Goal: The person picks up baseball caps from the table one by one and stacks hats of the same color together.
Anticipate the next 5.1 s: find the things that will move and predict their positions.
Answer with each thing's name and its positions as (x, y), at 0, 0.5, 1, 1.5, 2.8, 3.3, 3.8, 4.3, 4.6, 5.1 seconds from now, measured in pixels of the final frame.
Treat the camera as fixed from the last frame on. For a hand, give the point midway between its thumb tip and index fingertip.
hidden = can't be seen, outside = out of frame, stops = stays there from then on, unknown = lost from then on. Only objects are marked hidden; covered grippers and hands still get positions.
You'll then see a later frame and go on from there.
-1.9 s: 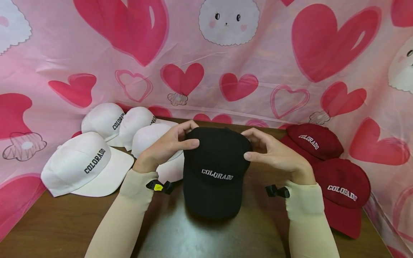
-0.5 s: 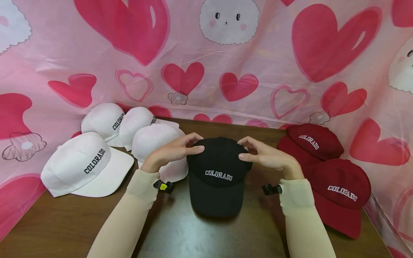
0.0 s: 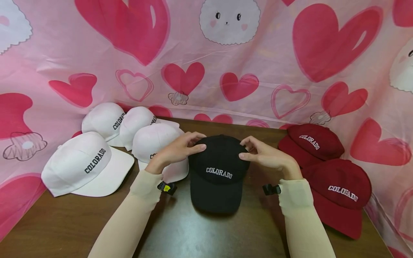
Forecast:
black baseball cap: (218, 173) (220, 168) (221, 164) stops
left hand: (206, 143) (203, 140) (204, 140) (207, 141) (148, 114) (142, 125) (143, 131) (147, 136) stops
right hand: (242, 152) (243, 147) (244, 144) (245, 142) (237, 131) (211, 142) (197, 152) (193, 156) (189, 152) (183, 138)

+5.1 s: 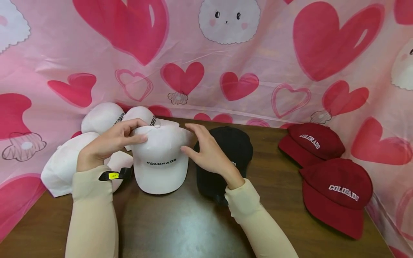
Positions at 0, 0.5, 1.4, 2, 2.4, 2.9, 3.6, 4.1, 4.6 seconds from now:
left hand: (147, 136) (147, 136) (148, 135) (150, 136) (151, 137) (153, 137) (152, 135) (151, 134) (137, 119)
right hand: (182, 138) (175, 146) (175, 143) (176, 146) (177, 147) (176, 152) (177, 153) (177, 152) (182, 142)

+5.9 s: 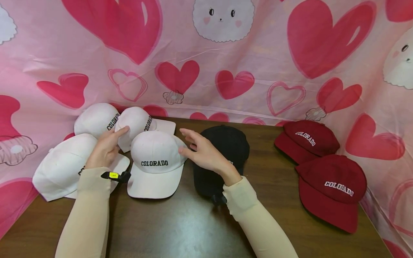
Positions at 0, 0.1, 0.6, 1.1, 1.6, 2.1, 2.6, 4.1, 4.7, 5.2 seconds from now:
white baseball cap: (139, 125) (139, 125) (138, 123) (131, 112) (125, 101) (141, 107) (155, 124) (158, 161) stops
left hand: (125, 125) (125, 125) (125, 120) (111, 108) (101, 99) (112, 100) (124, 111) (139, 133) stops
right hand: (178, 140) (178, 140) (178, 140) (179, 139) (182, 137) (190, 129) (193, 126) (174, 139) (174, 140) (174, 143)

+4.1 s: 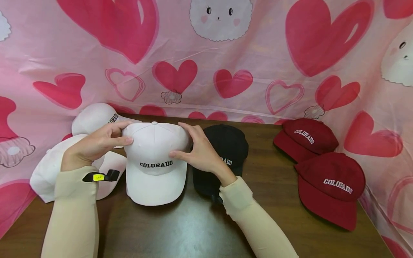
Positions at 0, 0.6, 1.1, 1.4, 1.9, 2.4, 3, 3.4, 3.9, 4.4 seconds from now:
white baseball cap: (156, 162) (153, 160) (152, 161) (153, 161) (152, 165) (151, 166) (151, 166) (151, 166) (171, 167) (171, 167)
left hand: (137, 133) (137, 130) (138, 132) (140, 132) (143, 136) (141, 137) (141, 136) (140, 136) (138, 131) (119, 126)
right hand: (173, 139) (173, 140) (173, 143) (173, 143) (174, 148) (173, 150) (173, 150) (174, 149) (175, 145) (175, 143)

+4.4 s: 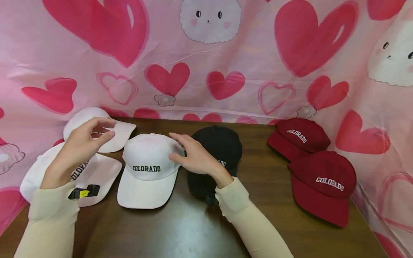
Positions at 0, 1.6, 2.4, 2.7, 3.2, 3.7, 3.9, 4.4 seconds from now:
white baseball cap: (75, 174) (74, 177) (79, 156) (77, 142) (81, 134) (102, 147) (120, 154) (146, 165)
left hand: (111, 129) (43, 170) (52, 146) (48, 127) (49, 118) (65, 127) (84, 137) (119, 147)
right hand: (168, 146) (165, 152) (166, 151) (166, 150) (168, 147) (169, 140) (170, 134) (166, 138)

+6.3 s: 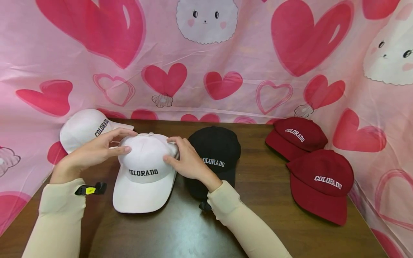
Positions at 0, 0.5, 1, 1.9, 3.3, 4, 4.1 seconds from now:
left hand: (131, 143) (132, 147) (133, 146) (129, 147) (95, 120) (69, 124) (68, 126)
right hand: (164, 150) (164, 153) (164, 154) (163, 159) (166, 146) stops

